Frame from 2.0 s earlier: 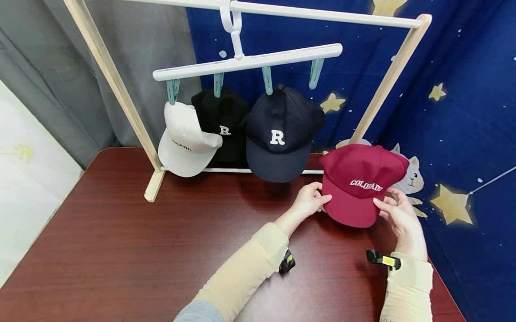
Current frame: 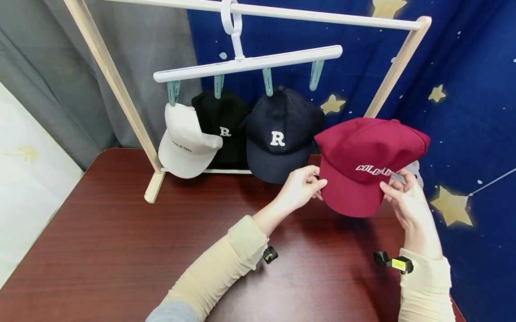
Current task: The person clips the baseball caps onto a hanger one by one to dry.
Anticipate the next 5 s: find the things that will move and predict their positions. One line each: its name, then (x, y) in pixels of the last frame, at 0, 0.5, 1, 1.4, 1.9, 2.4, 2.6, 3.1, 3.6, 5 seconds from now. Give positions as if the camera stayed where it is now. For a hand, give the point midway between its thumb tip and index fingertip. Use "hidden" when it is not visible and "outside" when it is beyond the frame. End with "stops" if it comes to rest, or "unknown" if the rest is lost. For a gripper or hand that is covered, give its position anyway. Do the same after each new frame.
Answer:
red Colorado baseball cap: (367, 165) (358, 157) (347, 149) (340, 145) (331, 141) (327, 141) stops
left hand: (322, 181) (313, 176) (304, 171) (299, 168) (292, 165) (289, 165) (289, 165) (289, 166) (287, 165) (284, 163)
right hand: (383, 177) (374, 171) (366, 162) (360, 156) (351, 152) (344, 153) (343, 152) (347, 149) (347, 148) (351, 150)

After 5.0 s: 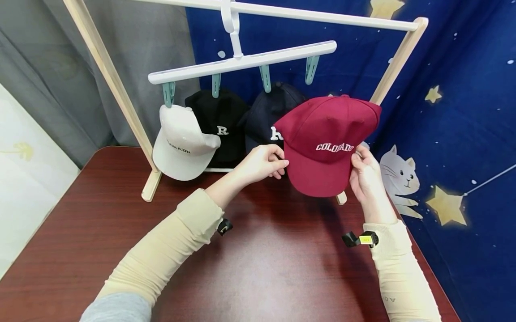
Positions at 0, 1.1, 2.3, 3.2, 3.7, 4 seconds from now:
left hand: (282, 163) (276, 116) (290, 80) (301, 71) stops

